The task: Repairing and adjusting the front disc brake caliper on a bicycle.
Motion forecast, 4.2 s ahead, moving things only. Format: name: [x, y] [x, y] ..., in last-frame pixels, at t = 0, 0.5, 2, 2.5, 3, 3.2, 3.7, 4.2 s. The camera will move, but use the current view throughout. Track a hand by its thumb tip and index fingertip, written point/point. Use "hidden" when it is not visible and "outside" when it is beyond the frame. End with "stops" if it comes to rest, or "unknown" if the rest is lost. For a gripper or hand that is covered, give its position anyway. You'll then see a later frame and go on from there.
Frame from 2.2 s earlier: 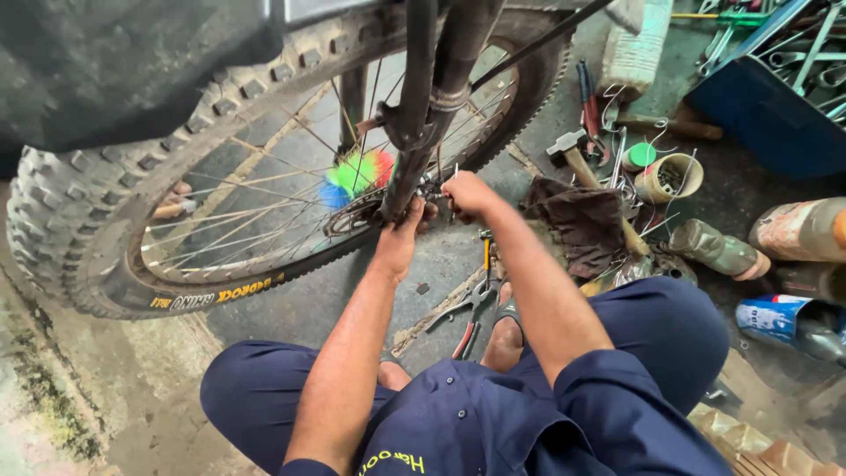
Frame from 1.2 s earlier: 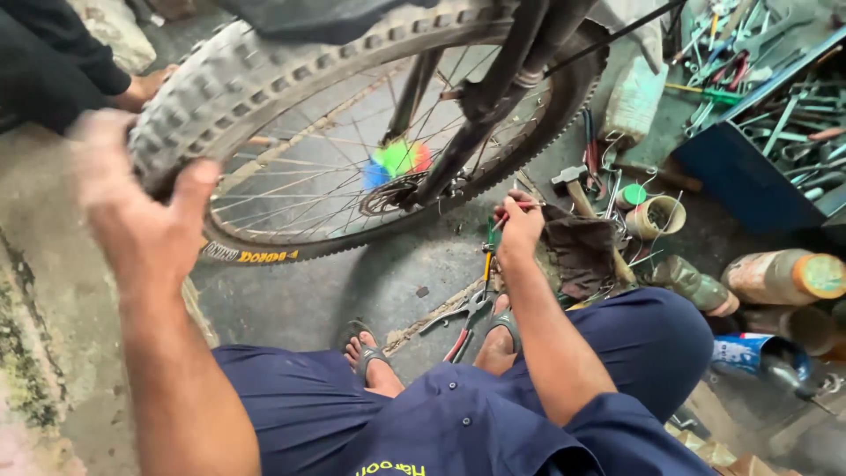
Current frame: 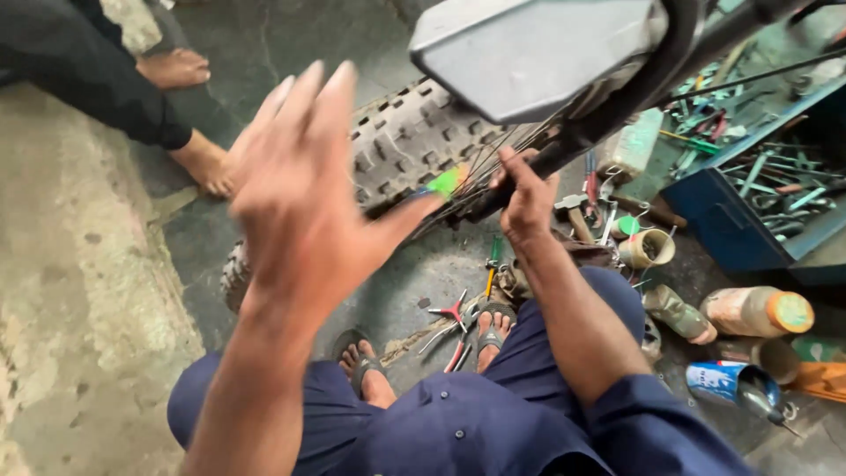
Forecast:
bicycle front wheel with knobby tire: [423, 178] [432, 179] [451, 209] [437, 213] [436, 212] [452, 212] [432, 196] [435, 194]
left hand: [435, 187]/[330, 74] [299, 351]/[276, 337] [435, 163]/[373, 78] unknown
right hand: [502, 152]/[512, 159] [525, 152]/[535, 164] [499, 180]/[505, 189] [504, 178]/[509, 187] [500, 177]/[506, 178] [503, 176]/[511, 176] [504, 171]/[511, 182] [499, 171]/[509, 185]

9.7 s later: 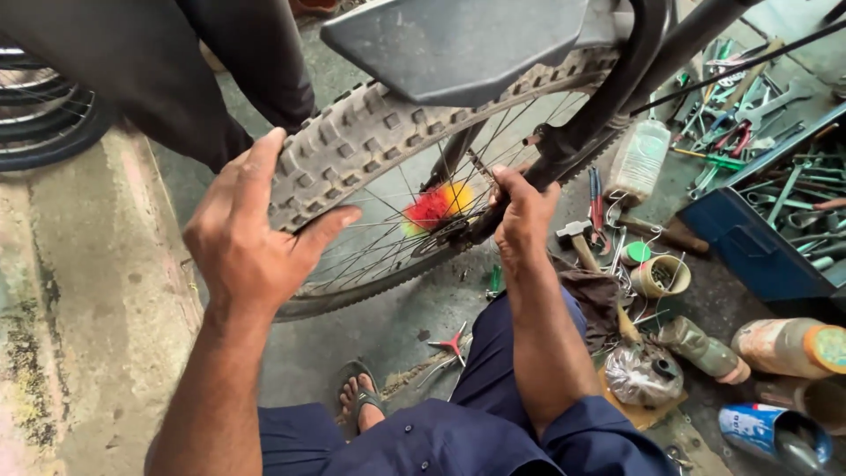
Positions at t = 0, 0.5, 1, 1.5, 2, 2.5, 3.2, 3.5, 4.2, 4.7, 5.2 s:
bicycle front wheel with knobby tire: [423, 196] [419, 196] [426, 191] [416, 186] [410, 191] [425, 196] [437, 190] [410, 177] [447, 204] [451, 224] [478, 228]
left hand: [362, 212]/[278, 135] [303, 300]/[198, 269] [393, 196]/[294, 155] [417, 157]/[326, 75] [346, 207]/[260, 155] [347, 231]/[261, 181] [417, 206]/[296, 109] [453, 163]/[356, 65] [334, 233]/[286, 133] [317, 338]/[302, 290] [320, 379]/[302, 310]
right hand: [502, 169]/[517, 174] [498, 167]/[513, 171] [502, 163]/[515, 172] [506, 162]/[519, 169] [503, 165]/[516, 171] [507, 169]/[527, 155] [518, 159]/[530, 169] [528, 150]/[539, 159] [538, 149]/[537, 163] [582, 143]/[577, 169] [617, 154]/[613, 181]

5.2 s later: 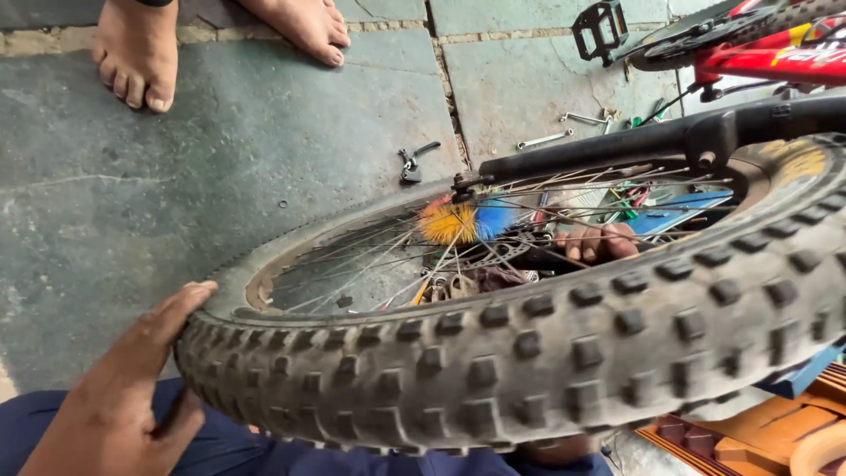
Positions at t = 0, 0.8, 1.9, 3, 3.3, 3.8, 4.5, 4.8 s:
bicycle front wheel with knobby tire: [496, 258] [498, 249] [434, 191] [424, 194] [421, 230] [476, 234] [590, 355] outside
green-handled screwdriver with yellow shaft: [422, 290] [422, 290] [422, 290] [422, 290] [422, 290] [443, 258] outside outside
left hand: [207, 389]/[198, 284] [243, 394]/[234, 290] [124, 290]/[42, 216] [118, 262]/outside [161, 291]/[58, 235] [265, 322]/[115, 351] outside outside
right hand: [619, 229]/[606, 252] [627, 212]/[605, 224] [582, 265]/[568, 252] [376, 279]/[378, 273] [359, 305]/[359, 296] [408, 262]/[429, 250] outside outside

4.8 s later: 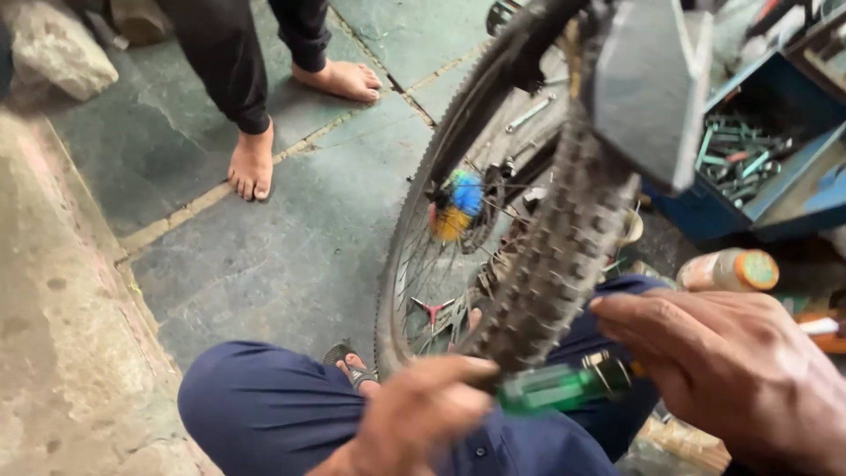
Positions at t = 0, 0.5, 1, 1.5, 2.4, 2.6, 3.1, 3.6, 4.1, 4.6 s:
bicycle front wheel with knobby tire: [489, 212] [476, 210] [471, 201] [464, 207] [446, 212] [448, 211] [450, 211] [452, 209] stops
green-handled screwdriver with yellow shaft: [588, 378] [294, 152] [405, 152] [372, 143] [395, 154] stops
left hand: [508, 451]/[470, 370] [304, 185]/[300, 160] [395, 161]/[400, 145] [363, 153]/[367, 140] [391, 157]/[397, 145] [393, 158]/[399, 142] [389, 160]/[397, 148] stops
right hand: [631, 363]/[602, 321] [606, 288]/[614, 271] [566, 297]/[585, 284] [578, 308]/[592, 293] [582, 293]/[592, 283] [576, 296]/[587, 286] [574, 292]/[585, 280] [574, 297]/[590, 283] [573, 294]/[585, 282] [574, 307]/[582, 289]

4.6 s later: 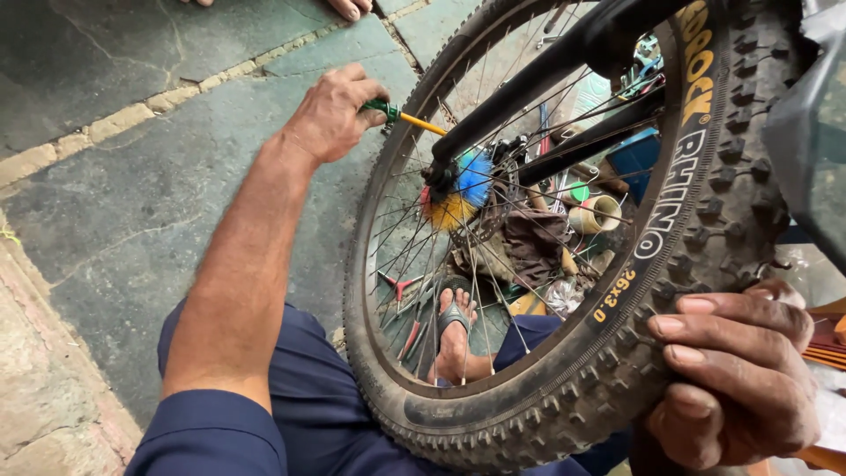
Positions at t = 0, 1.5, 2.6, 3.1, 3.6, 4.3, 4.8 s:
red Y-shaped hex wrench: [399, 286] [399, 286] [434, 292] hidden hidden [549, 311] [462, 220]
bicycle front wheel with knobby tire: [509, 212] [558, 237] hidden hidden [616, 227] [618, 318] [573, 263]
green-handled screwdriver with yellow shaft: [403, 118] [328, 108] hidden hidden hidden [459, 422] hidden
left hand: [385, 119]/[386, 103] [330, 125]/[306, 112] unknown
right hand: [679, 373]/[682, 344] [738, 380]/[708, 324] [491, 278]/[500, 251] [408, 299]/[400, 289] [597, 357]/[601, 337] [621, 432]/[657, 394] [664, 323]/[712, 313]

